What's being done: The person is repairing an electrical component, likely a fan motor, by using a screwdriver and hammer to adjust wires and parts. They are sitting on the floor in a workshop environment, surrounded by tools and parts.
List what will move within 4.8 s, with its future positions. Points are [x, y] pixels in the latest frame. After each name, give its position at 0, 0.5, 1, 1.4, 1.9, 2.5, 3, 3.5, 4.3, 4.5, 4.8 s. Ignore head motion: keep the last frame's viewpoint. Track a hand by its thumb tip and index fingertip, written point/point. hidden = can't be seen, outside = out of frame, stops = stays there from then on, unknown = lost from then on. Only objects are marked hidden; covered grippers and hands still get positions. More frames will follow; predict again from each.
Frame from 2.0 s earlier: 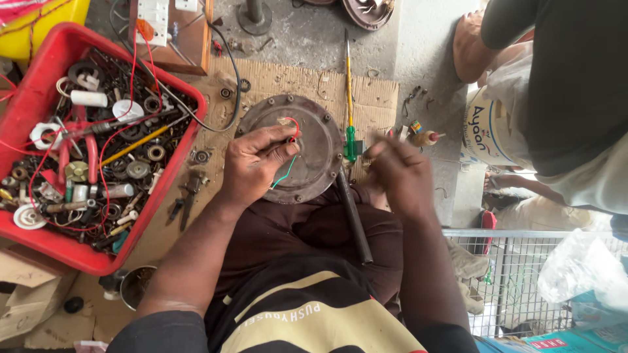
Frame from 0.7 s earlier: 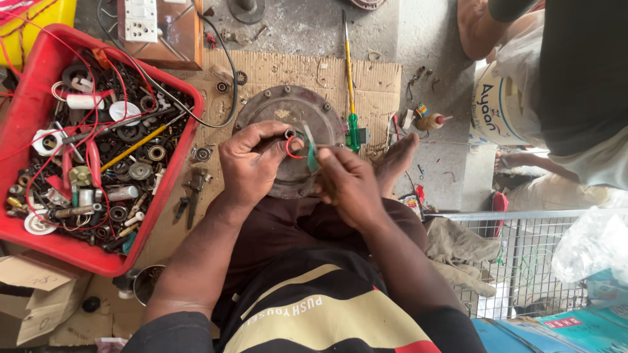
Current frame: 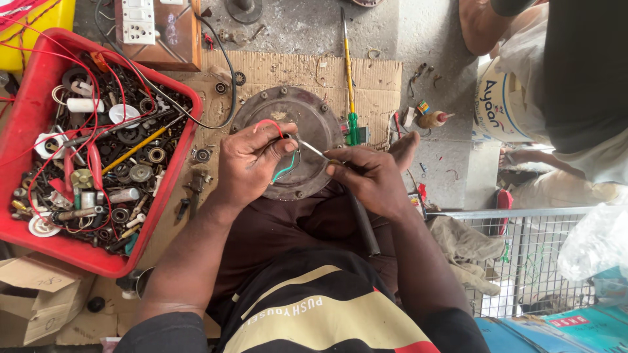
small yellow-handled screwdriver: [327, 159] [323, 168] [314, 170] [309, 171] [310, 146] [337, 127] [313, 162] [321, 193] [410, 224] [414, 227] [419, 232]
red and green motor wires: [286, 147] [288, 147] [282, 150] [284, 151] [289, 150] [302, 163] [289, 178] [301, 174] [318, 183] stops
left hand: [294, 145]/[291, 128] [296, 145]/[299, 131] [297, 147]/[294, 132] [295, 148]/[286, 132] [305, 140]/[283, 135] [290, 148]/[283, 130] [285, 145]/[278, 126] [279, 146]/[271, 132] [200, 25]/[197, 18] [221, 31]/[223, 24] [223, 30]/[226, 33]
right hand: [331, 169]/[328, 153] [323, 173]/[319, 161] [308, 176]/[308, 164] [309, 169]/[305, 164] [311, 155]/[308, 140] [309, 108]/[314, 118] [296, 129]/[290, 136] [305, 175]/[306, 182] [403, 206]/[401, 210] [410, 218]/[405, 218] [411, 220]/[407, 218]

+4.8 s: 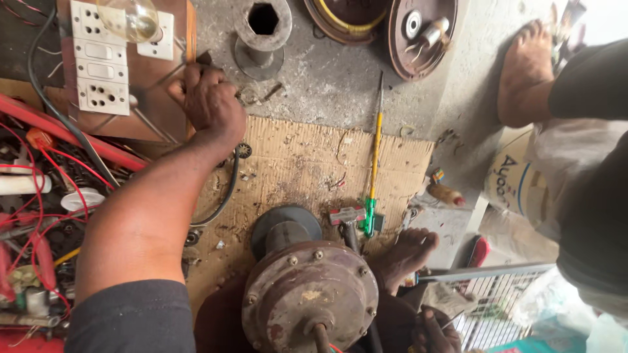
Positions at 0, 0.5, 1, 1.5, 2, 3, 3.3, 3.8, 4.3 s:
small yellow-handled screwdriver: [439, 331] [449, 340] outside outside outside outside [411, 340] outside outside
red and green motor wires: [336, 348] [336, 348] [336, 348] [336, 348] [354, 344] outside stops
small metal clamp with bolt: [242, 94] [299, 210] outside outside outside outside outside outside outside
left hand: [228, 89]/[232, 93] [288, 209]/[303, 202] outside outside outside outside outside outside outside
right hand: [430, 315]/[425, 308] [460, 310]/[453, 301] outside outside outside outside/[376, 333] [364, 346]/[380, 333] outside outside

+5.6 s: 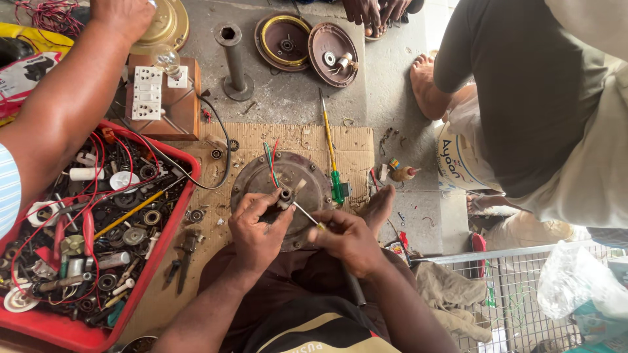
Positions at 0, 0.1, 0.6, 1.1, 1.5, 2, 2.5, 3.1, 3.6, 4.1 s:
small yellow-handled screwdriver: [317, 225] [321, 220] [319, 230] [323, 219] [330, 215] [321, 220] [321, 209] [322, 201] [307, 204] [315, 221]
small metal clamp with bolt: [284, 203] [285, 202] [283, 203] [284, 201] [285, 203] [282, 205] [278, 197] [275, 192] [275, 190] [276, 207]
left hand: [290, 207]/[280, 189] [292, 207]/[280, 188] [290, 206]/[279, 191] [288, 205]/[278, 190] [295, 209]/[280, 181] [297, 203]/[286, 177] [292, 193]/[284, 174] [286, 187]/[279, 171] [284, 186]/[277, 169] [288, 199]/[281, 185]
right hand: [319, 225]/[316, 223] [319, 223]/[319, 218] [318, 219]/[314, 225] [318, 224]/[320, 208] [331, 219]/[327, 207] [325, 234]/[321, 220] [323, 216]/[323, 201] [317, 212]/[323, 196] [310, 209]/[316, 202] [314, 227]/[320, 214]

